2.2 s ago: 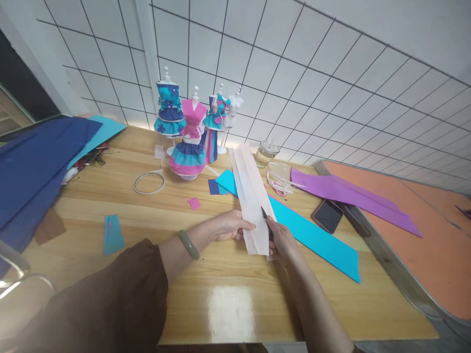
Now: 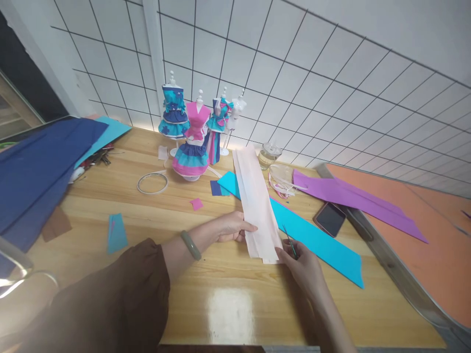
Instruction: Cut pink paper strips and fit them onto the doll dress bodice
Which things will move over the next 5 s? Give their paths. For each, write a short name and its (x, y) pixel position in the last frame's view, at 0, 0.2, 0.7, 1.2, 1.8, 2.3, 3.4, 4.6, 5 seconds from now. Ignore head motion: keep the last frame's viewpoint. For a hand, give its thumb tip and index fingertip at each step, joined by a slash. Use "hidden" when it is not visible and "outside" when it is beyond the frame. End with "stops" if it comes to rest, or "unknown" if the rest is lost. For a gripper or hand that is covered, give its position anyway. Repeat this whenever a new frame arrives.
pale pink paper sheet: (257, 201) (257, 202) (263, 223) (259, 219) (258, 217) (264, 216) (264, 224) stops
small black thread snips: (291, 243) (295, 242) (331, 278) (300, 270) (290, 230) (305, 227) (274, 262) (275, 258) (275, 257)
left hand: (261, 232)/(264, 224) (262, 232)/(264, 226) (255, 208)/(259, 211) (250, 210)/(252, 208) (247, 212)/(251, 207) (250, 212)/(252, 208) (253, 227)/(254, 217) (255, 229)/(259, 222) (255, 229)/(259, 221)
right hand: (278, 247)/(282, 243) (285, 245)/(285, 241) (316, 280)/(312, 270) (294, 272)/(294, 267) (283, 233)/(282, 238) (299, 232)/(300, 229) (271, 248)/(265, 265) (275, 243)/(263, 260) (276, 240)/(265, 261)

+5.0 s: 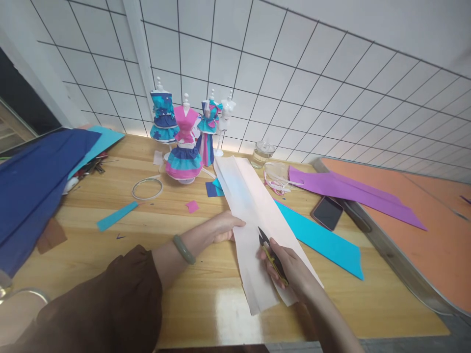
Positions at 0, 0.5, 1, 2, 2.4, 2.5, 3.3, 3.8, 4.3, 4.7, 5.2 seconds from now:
small black thread snips: (271, 254) (268, 248) (267, 248) (267, 248) (268, 249) (269, 250) (265, 243) (263, 237) (263, 235) stops
right hand: (271, 237)/(262, 259) (268, 236)/(263, 259) (266, 238)/(264, 261) (266, 237)/(266, 262) (268, 238)/(265, 262) (269, 239)/(265, 263) (265, 231)/(259, 253) (262, 226)/(258, 248) stops

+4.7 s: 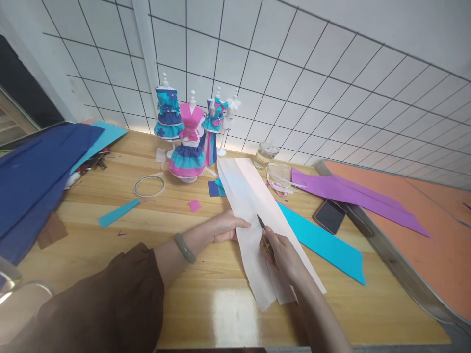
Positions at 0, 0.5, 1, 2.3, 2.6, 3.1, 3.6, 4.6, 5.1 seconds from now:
pale pink paper sheet: (262, 220) (261, 218) (260, 217) (258, 215) (257, 214) (257, 214) (256, 215) (250, 216) (249, 216)
small black thread snips: (266, 236) (265, 235) (265, 235) (258, 225) (257, 223) (257, 224) (255, 224) (254, 216) (254, 216)
left hand: (256, 228)/(258, 218) (254, 227)/(258, 219) (248, 211)/(255, 210) (245, 212)/(253, 208) (246, 212)/(252, 208) (246, 211)/(253, 208) (240, 204)/(250, 205) (239, 205)/(248, 202) (240, 205)/(248, 202)
right hand: (266, 226)/(266, 252) (264, 226)/(264, 250) (265, 227)/(265, 253) (259, 217)/(257, 239) (257, 217)/(258, 237) (257, 218)/(258, 237) (257, 218)/(254, 239) (253, 210)/(250, 228) (254, 211)/(251, 228)

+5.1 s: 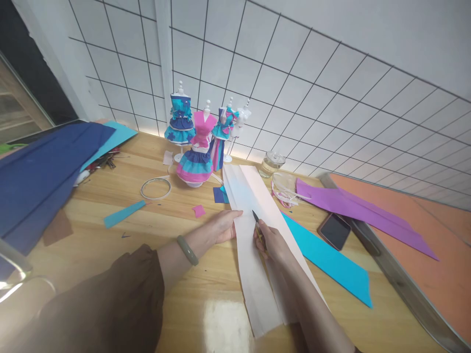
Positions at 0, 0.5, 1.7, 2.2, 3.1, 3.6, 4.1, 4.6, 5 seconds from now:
small black thread snips: (259, 227) (258, 228) (256, 220) (255, 219) (255, 219) (255, 217) (253, 213) (251, 209) (251, 208)
right hand: (259, 221)/(256, 238) (258, 222)/(257, 239) (257, 214)/(254, 229) (255, 213)/(254, 228) (255, 215)/(255, 230) (257, 214)/(255, 231) (253, 207)/(252, 224) stops

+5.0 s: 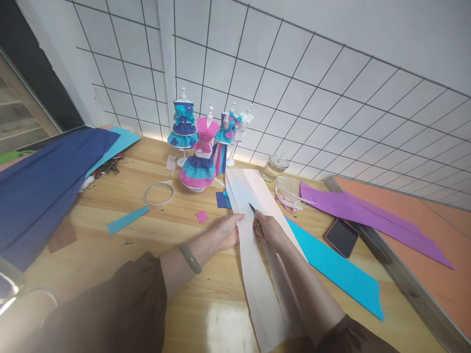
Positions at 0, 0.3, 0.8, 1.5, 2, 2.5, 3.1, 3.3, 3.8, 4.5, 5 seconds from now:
small black thread snips: (255, 214) (255, 214) (254, 211) (253, 209) (252, 205) (251, 203) (251, 201) (251, 201) (250, 198) (249, 196) (247, 193)
right hand: (255, 211)/(255, 227) (255, 212)/(255, 227) (255, 207)/(254, 222) (254, 207)/(256, 222) (253, 204)/(254, 219) (252, 203)/(253, 216) (251, 200)/(252, 211) (251, 200)/(252, 211) (249, 197)/(250, 210) (249, 195)/(250, 207) (248, 192)/(249, 204)

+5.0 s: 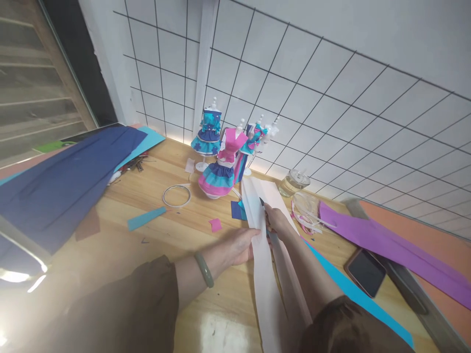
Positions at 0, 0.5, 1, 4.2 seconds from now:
pale pink paper sheet: (263, 249) (263, 248) (263, 247) (261, 240)
small black thread snips: (263, 206) (263, 205) (261, 202) (257, 191)
right hand: (264, 205)/(265, 218) (264, 203)/(264, 215) (262, 201)/(262, 213) (258, 189)/(256, 198)

